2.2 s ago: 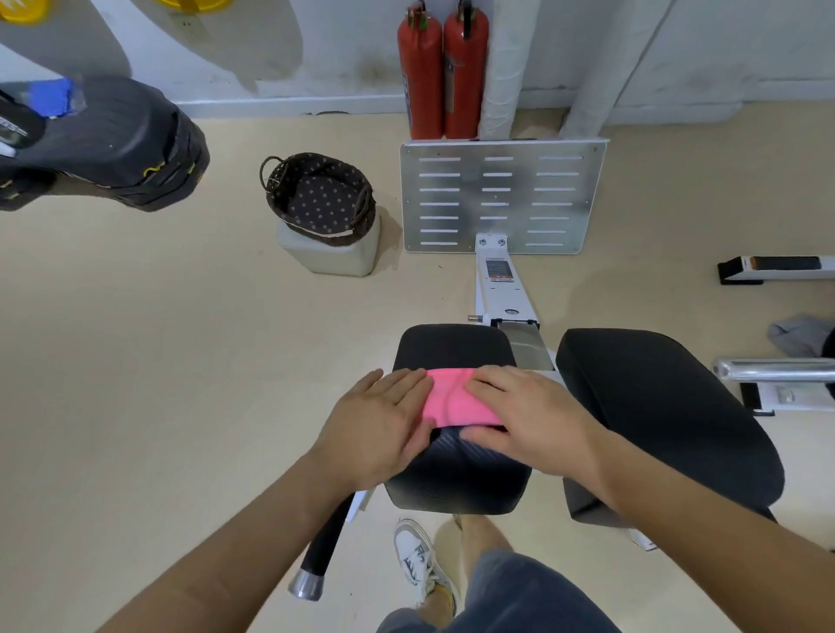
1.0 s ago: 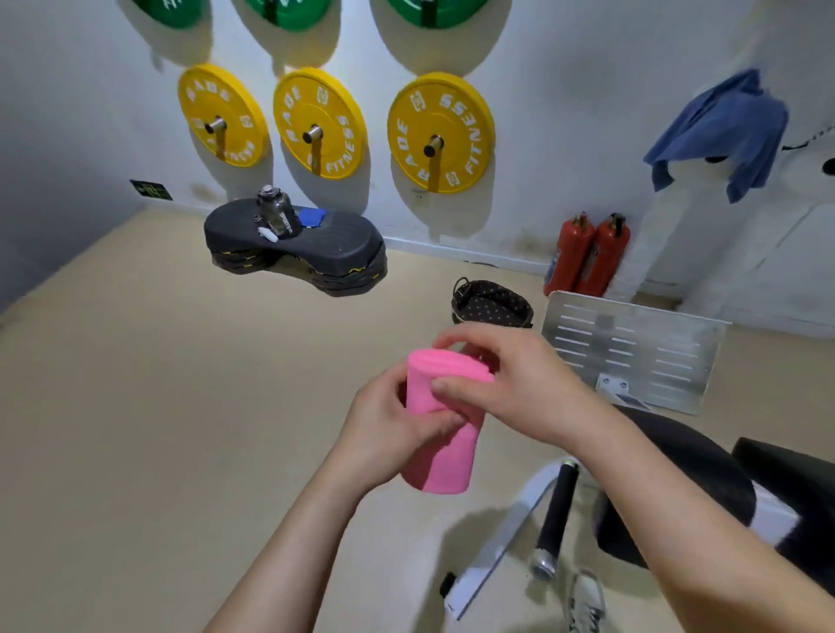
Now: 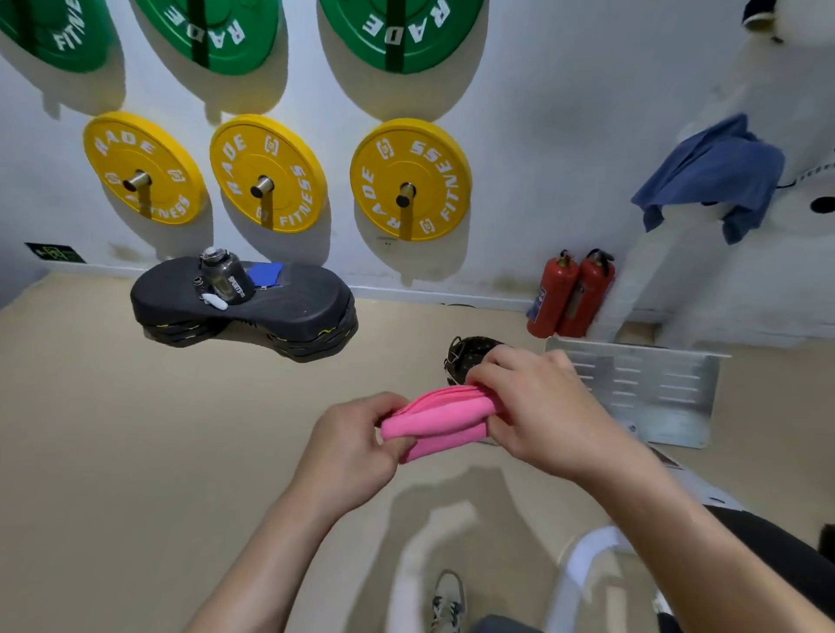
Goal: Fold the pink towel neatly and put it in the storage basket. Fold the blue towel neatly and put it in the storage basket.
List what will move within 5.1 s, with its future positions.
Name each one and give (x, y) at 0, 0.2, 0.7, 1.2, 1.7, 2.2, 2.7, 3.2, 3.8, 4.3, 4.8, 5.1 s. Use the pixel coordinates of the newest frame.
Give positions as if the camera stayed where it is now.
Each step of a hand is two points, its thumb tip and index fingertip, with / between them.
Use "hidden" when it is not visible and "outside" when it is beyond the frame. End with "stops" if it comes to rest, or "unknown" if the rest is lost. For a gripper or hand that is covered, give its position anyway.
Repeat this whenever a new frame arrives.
pink towel: (441, 420) (455, 368) (470, 319) (475, 355) (472, 364) (474, 366) (474, 367) (470, 361) stops
left hand: (408, 438)/(418, 418) (434, 358)/(445, 348) (466, 289)/(463, 272) (460, 352)/(463, 357) (470, 371)/(471, 371) (467, 359)/(466, 360) (475, 355)/(477, 354) (470, 319)/(472, 320) (456, 270)/(467, 267) (452, 338)/(449, 352) outside outside
right hand: (486, 410)/(466, 385) (461, 370)/(453, 338) (471, 301)/(469, 297) (481, 349)/(484, 350) (480, 358)/(484, 357) (472, 375)/(469, 368) (474, 370)/(472, 362) (502, 335)/(503, 330) (529, 318)/(526, 307) (513, 428)/(535, 424) outside unknown

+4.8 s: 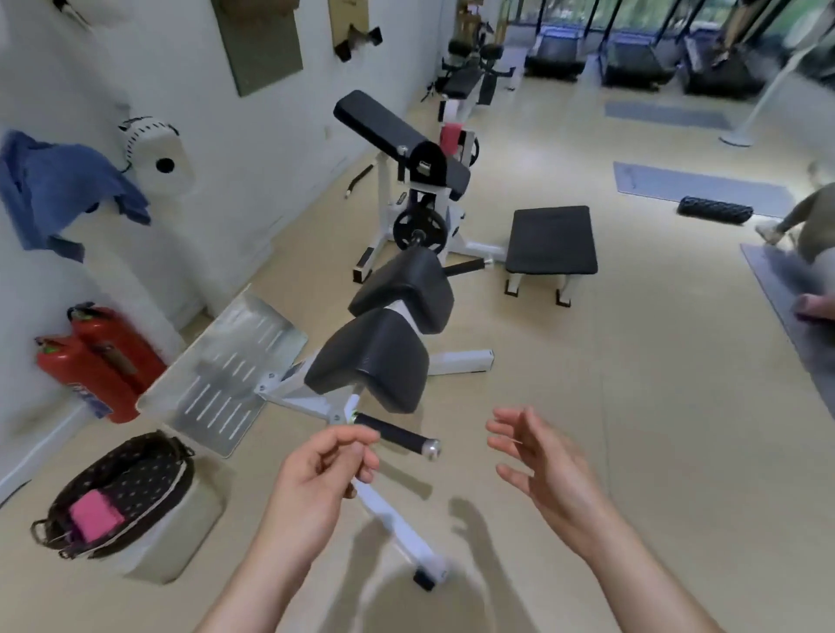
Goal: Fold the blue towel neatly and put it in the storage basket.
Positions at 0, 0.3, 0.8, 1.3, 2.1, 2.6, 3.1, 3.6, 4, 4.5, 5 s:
blue towel: hidden (440, 212) (440, 212) (440, 212) (440, 212) (428, 207) (427, 208) (436, 184) (479, 132) (512, 99) (466, 88)
left hand: (364, 449)/(385, 443) (510, 380)/(532, 365) (538, 228)/(551, 219) (555, 151)/(557, 145) (472, 151)/(470, 151) (436, 185)/(431, 186) (430, 186)/(430, 188) (439, 157)/(439, 160) (487, 98)/(486, 101) (507, 48)/(506, 51) (468, 73)/(465, 77)
right hand: (528, 408)/(497, 415) (660, 327)/(644, 318) (611, 211)/(605, 199) (581, 171)/(588, 139) (491, 141)/(484, 136) (440, 183)/(436, 186) (439, 191)/(438, 192) (446, 167)/(447, 167) (481, 95)/(478, 96) (513, 69)/(504, 62) (464, 51)/(462, 53)

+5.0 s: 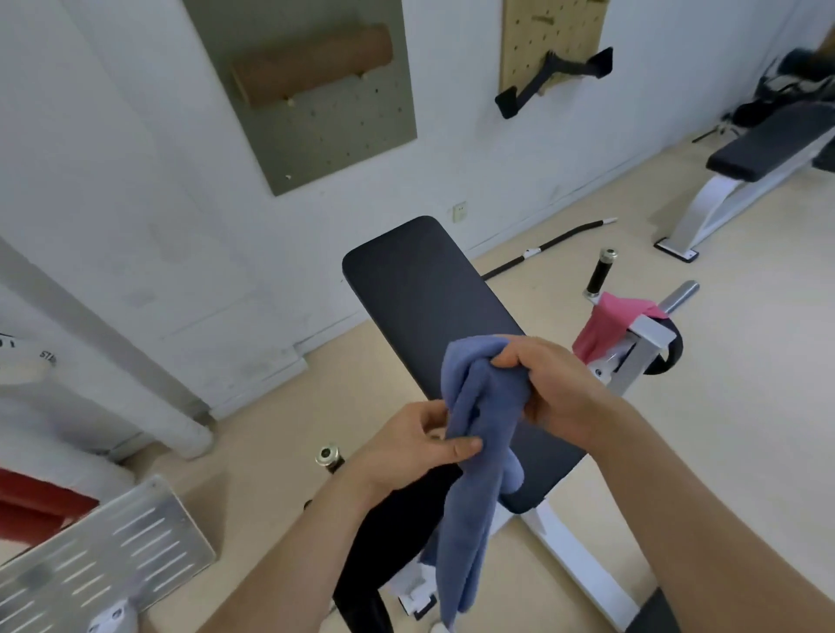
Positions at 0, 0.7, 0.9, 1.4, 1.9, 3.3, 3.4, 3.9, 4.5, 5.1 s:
blue towel: (479, 450) (498, 291) (498, 330) (457, 322) (441, 304) (446, 298) (446, 298) (441, 309) (442, 316) (447, 318)
left hand: (475, 436)/(473, 430) (452, 266)/(444, 278) (409, 310)/(409, 305) (368, 279)/(377, 278) (353, 266)/(360, 262) (439, 326)/(439, 304) (461, 364)/(463, 349) (514, 453)/(506, 431) (504, 458)/(502, 444) (508, 422)/(503, 420)
right hand: (493, 358)/(477, 362) (541, 203)/(544, 215) (511, 249)/(515, 252) (456, 239)/(454, 243) (445, 223)/(442, 227) (501, 289)/(500, 281) (526, 321)/(525, 313) (550, 390)/(554, 384) (546, 401)/(545, 396) (561, 416)/(563, 399)

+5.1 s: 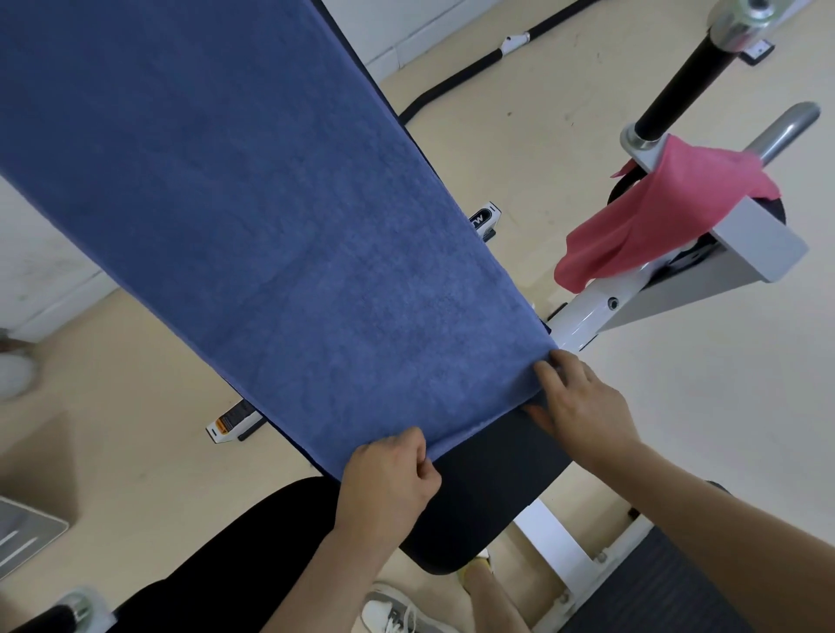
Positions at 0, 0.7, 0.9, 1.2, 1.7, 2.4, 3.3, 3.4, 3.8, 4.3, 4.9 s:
blue towel: (274, 235) (220, 163) (204, 152) (203, 134) (191, 119) (196, 119) (147, 89) (147, 88) (164, 80) (168, 79) (120, 45)
left hand: (431, 459)/(421, 462) (261, 390)/(283, 351) (194, 324)/(215, 304) (44, 210)/(38, 193) outside outside outside outside outside outside (153, 274)/(130, 255)
right hand: (537, 413)/(547, 380) (504, 207)/(483, 206) (447, 130)/(426, 133) (335, 10)/(329, 16) outside outside outside outside outside outside (260, 173)/(224, 117)

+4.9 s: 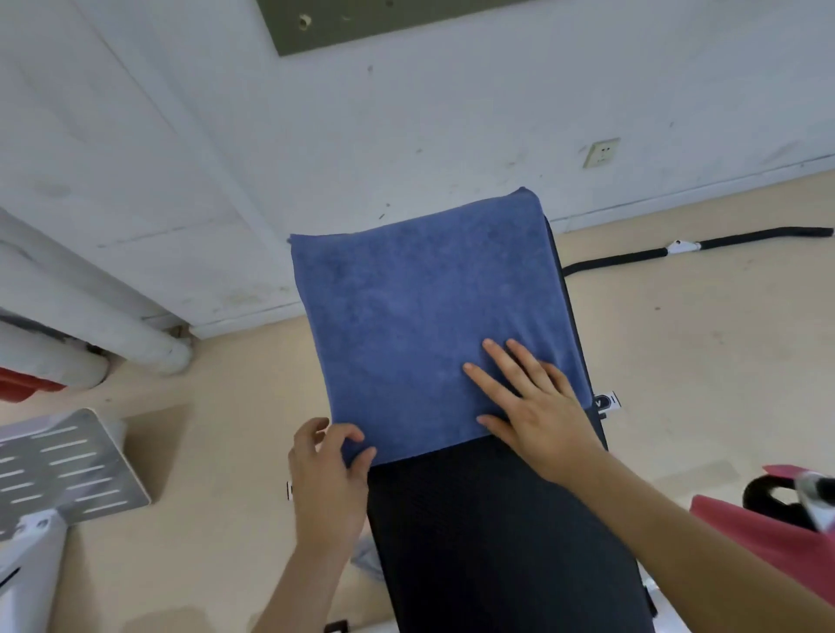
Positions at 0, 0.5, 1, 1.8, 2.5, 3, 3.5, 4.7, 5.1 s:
blue towel: (437, 329) (425, 334) (440, 326) (448, 396) (451, 402) (446, 389) (448, 390) (473, 393) (478, 401)
left hand: (370, 454)/(365, 441) (344, 479)/(358, 443) (344, 447)/(344, 439) (352, 525)/(355, 531) (313, 400)/(330, 401) (309, 358)/(315, 361) (310, 354)/(314, 341) (508, 550)/(519, 528) (531, 530)/(540, 521)
right hand: (478, 419)/(469, 365) (517, 435)/(502, 400) (528, 431)/(521, 401) (591, 480)/(584, 469) (574, 340)/(564, 338) (561, 310)/(553, 312) (530, 326)/(526, 289) (539, 292)/(528, 299) (510, 420)/(492, 381)

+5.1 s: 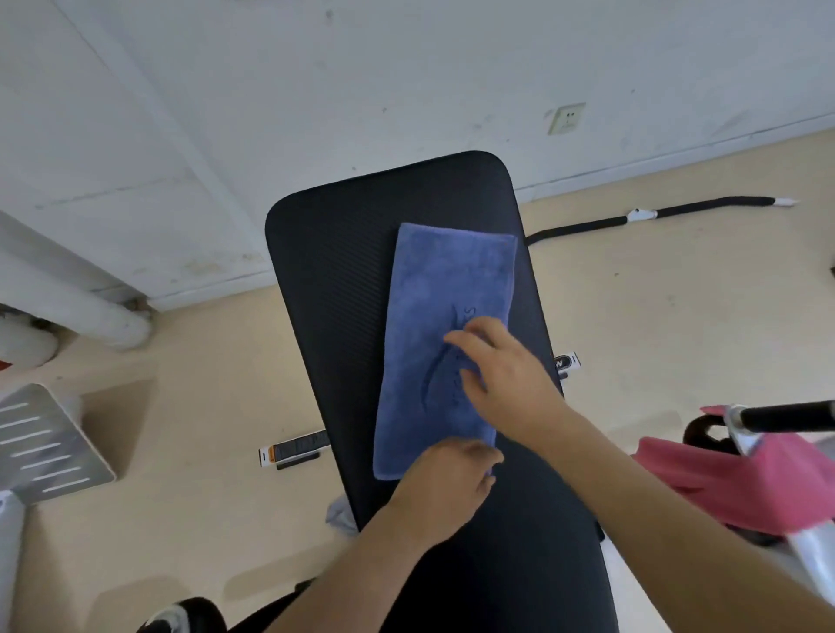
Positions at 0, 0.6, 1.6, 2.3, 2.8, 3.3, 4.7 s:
blue towel: (441, 347) (445, 347) (455, 477) (482, 518) (478, 513) (477, 534) (408, 435)
left hand: (490, 462)/(499, 455) (400, 471)/(409, 451) (421, 585)/(422, 560) (448, 476)/(448, 469) (444, 461)/(431, 452) (433, 475)/(436, 457) (389, 470)/(394, 434)
right hand: (470, 363)/(454, 327) (460, 477)/(448, 440) (484, 553)/(464, 542) (522, 476)/(524, 473) (517, 458)/(530, 449) (485, 490)/(484, 457) (417, 441)/(404, 401)

